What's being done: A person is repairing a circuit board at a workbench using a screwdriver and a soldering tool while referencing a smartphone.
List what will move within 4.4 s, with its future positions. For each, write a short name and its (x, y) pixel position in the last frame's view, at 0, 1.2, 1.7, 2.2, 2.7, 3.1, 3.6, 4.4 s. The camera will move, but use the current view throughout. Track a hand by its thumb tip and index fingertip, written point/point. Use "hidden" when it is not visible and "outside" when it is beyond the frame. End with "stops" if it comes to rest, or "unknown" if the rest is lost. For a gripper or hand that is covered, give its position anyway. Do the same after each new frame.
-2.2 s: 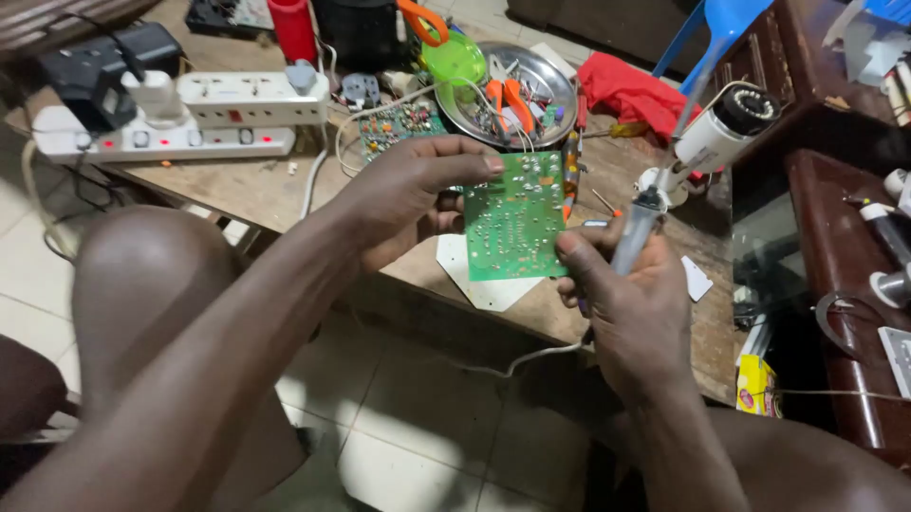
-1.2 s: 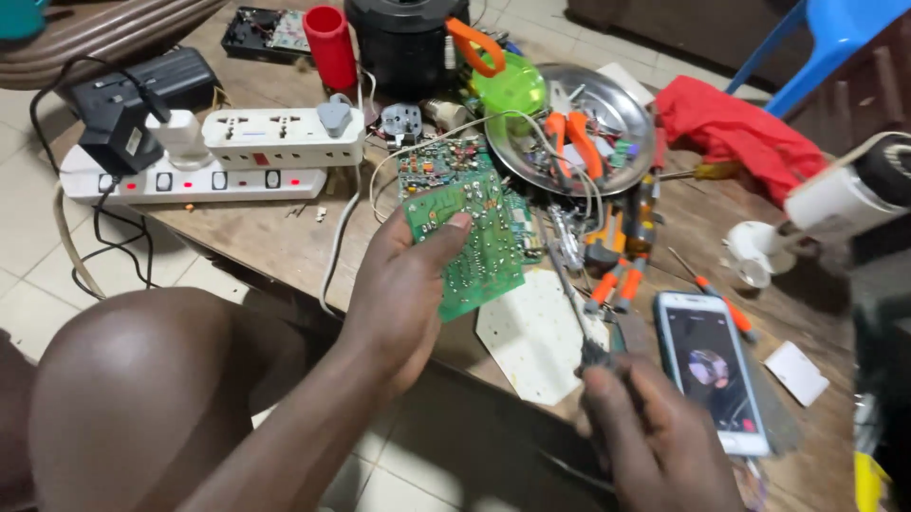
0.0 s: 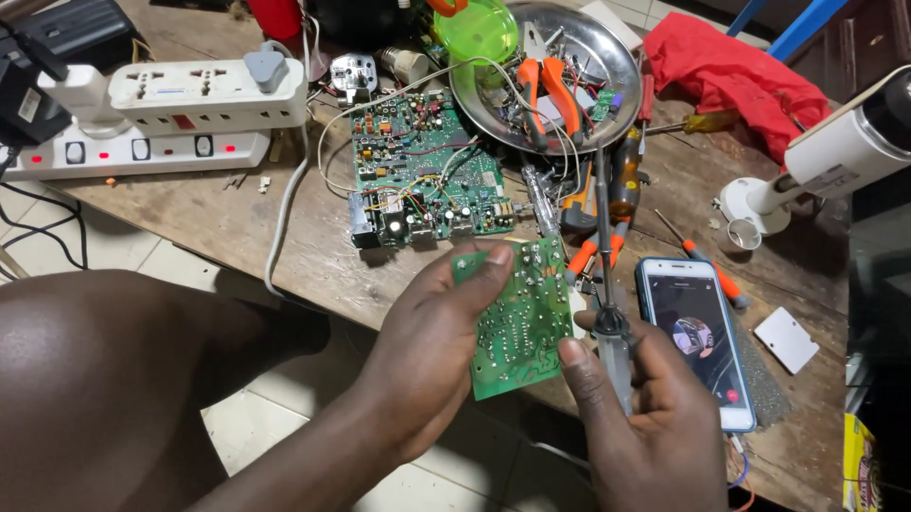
small green circuit board: (518, 316) (447, 239) (459, 230) (462, 233) (463, 239) (455, 240) (438, 250) (417, 264)
soldering iron with clear handle: (611, 321) (566, 347) (564, 347) (559, 350) (560, 348) (565, 352) (560, 358) (551, 368)
left hand: (506, 251)/(525, 261) (443, 194)/(460, 158) (460, 205)/(478, 160) (458, 208)/(476, 159) (444, 200)/(459, 151) (440, 193)/(440, 127) (381, 149)/(474, 133) (334, 139)/(480, 165)
right hand: (568, 350)/(577, 317) (560, 368)/(558, 368) (558, 367)/(551, 392) (556, 364)/(539, 403) (556, 363)/(540, 404) (556, 371)/(538, 373) (554, 378)/(527, 364) (541, 387)/(522, 402)

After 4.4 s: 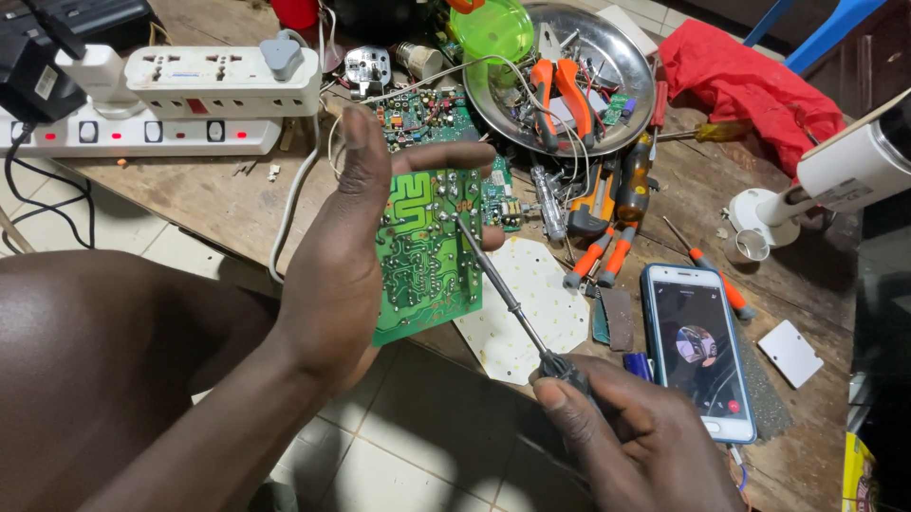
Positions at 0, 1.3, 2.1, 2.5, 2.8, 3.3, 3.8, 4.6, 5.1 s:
small green circuit board: (427, 253) (446, 259) (458, 270) (454, 242) (467, 251) (455, 236) (461, 258) (457, 251) (484, 239)
soldering iron with clear handle: (554, 367) (598, 347) (596, 347) (599, 350) (604, 354) (604, 353) (603, 353) (611, 352) (619, 348)
left hand: (352, 121)/(494, 158) (465, 196)/(474, 137) (481, 214)/(492, 194) (491, 226)/(496, 191) (496, 237)/(498, 186) (491, 225)/(493, 189) (484, 215)/(498, 186) (496, 232)/(491, 169) (507, 244)/(495, 156)
right hand: (543, 385)/(523, 399) (585, 370)/(569, 366) (586, 369)/(570, 355) (590, 372)/(569, 357) (595, 378)/(573, 354) (595, 378)/(573, 357) (596, 378)/(576, 371) (603, 378)/(585, 369) (610, 372)/(590, 360)

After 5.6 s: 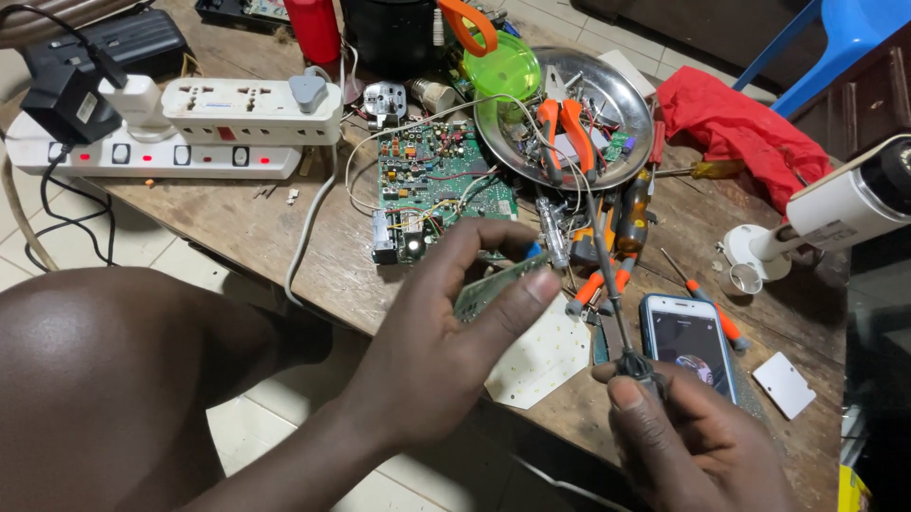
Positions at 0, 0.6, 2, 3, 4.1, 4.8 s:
small green circuit board: (498, 287) (517, 335) (559, 396) (553, 400) (553, 406) (590, 390)
soldering iron with clear handle: (633, 367) (627, 353) (639, 353) (638, 352) (637, 355) (699, 335)
left hand: (542, 280)/(538, 247) (570, 319)/(569, 313) (578, 340)/(579, 338) (577, 339)/(576, 334) (580, 347)/(580, 349) (632, 475)/(629, 318)
right hand: (618, 390)/(591, 372) (571, 380)/(582, 368) (589, 378)/(589, 365) (582, 385)/(587, 367) (579, 392)/(584, 375) (635, 370)/(632, 357)

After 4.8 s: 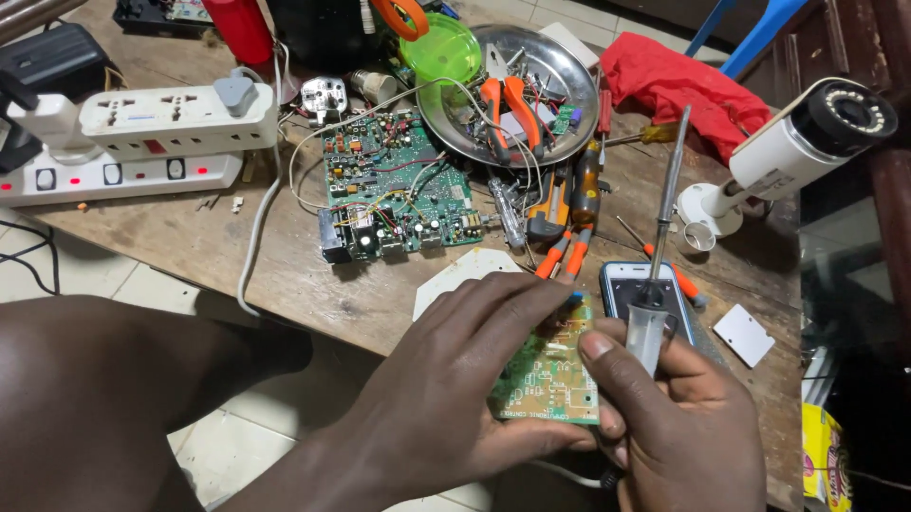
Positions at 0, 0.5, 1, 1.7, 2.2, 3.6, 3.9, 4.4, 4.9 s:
small green circuit board: (547, 364) (424, 259) (423, 260) (432, 259) (434, 260) (438, 260) (438, 260) (440, 262) (449, 259)
soldering iron with clear handle: (651, 297) (609, 337) (591, 345) (577, 346) (576, 344) (571, 355) (570, 354) (576, 351) (569, 364)
left hand: (586, 441)/(570, 288) (389, 207)/(461, 204) (392, 210)/(454, 203) (410, 211)/(466, 216) (406, 219)/(449, 203) (415, 226)/(460, 201) (416, 227)/(457, 201) (416, 225)/(460, 196) (433, 242)/(461, 204)
right hand: (593, 339)/(591, 327) (616, 362)/(601, 421) (589, 374)/(610, 435) (569, 379)/(559, 355) (568, 377)/(567, 351) (563, 389)/(546, 385) (561, 389)/(540, 377) (567, 387)/(555, 375) (557, 389)/(581, 469)

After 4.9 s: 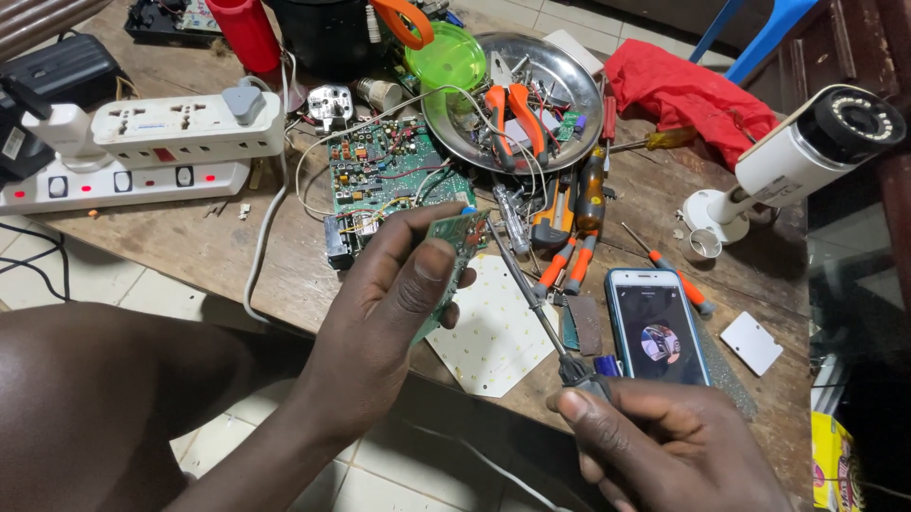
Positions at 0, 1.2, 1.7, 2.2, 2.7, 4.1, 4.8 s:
small green circuit board: (454, 267) (435, 271) (435, 278) (445, 283) (452, 290) (465, 298) (472, 296)
soldering iron with clear handle: (574, 371) (563, 358) (737, 309) (744, 311) (742, 317) (726, 316) (708, 316)
left hand: (438, 251)/(466, 212) (404, 228)/(456, 242) (400, 223)/(463, 221) (413, 229)/(470, 230) (425, 241)/(476, 244) (463, 262)/(480, 259) (503, 302)/(505, 240)
right hand: (562, 396)/(586, 478) (554, 390)/(567, 442) (729, 328)/(688, 365) (741, 331)/(695, 353) (734, 330)/(700, 384) (707, 312)/(644, 359) (697, 322)/(622, 360)

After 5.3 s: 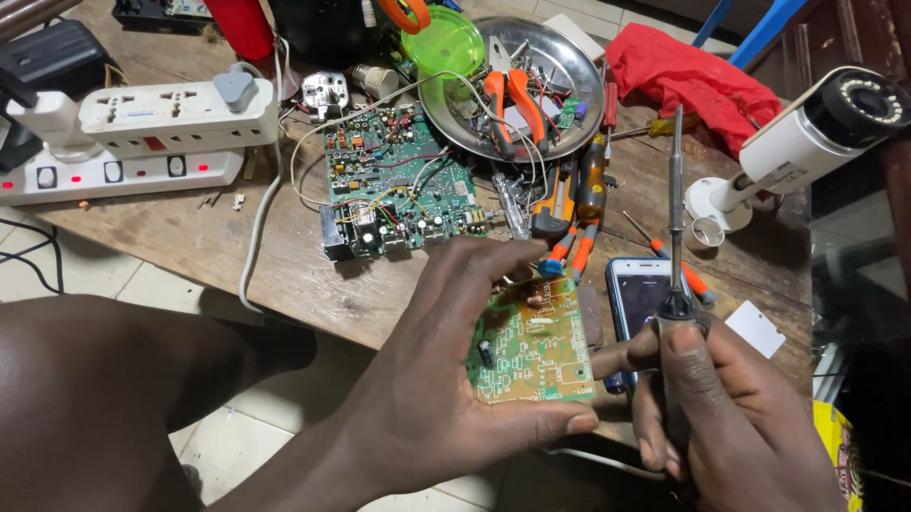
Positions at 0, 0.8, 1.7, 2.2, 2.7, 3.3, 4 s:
small green circuit board: (531, 341) (562, 408) (572, 413) (560, 407) stops
soldering iron with clear handle: (678, 306) (681, 300) (717, 301) (692, 296) (683, 298) (686, 291) (670, 292)
left hand: (581, 423)/(542, 246) (592, 486)/(587, 346) (589, 504)/(609, 336) (581, 484)/(596, 339) (583, 492)/(580, 354) (570, 379)/(569, 357) (561, 366)/(552, 363)
right hand: (675, 325)/(600, 357) (604, 347)/(617, 328) (619, 352)/(630, 327) (602, 363)/(623, 326) (602, 359)/(617, 336) (609, 355)/(633, 348) (588, 355)/(612, 348)

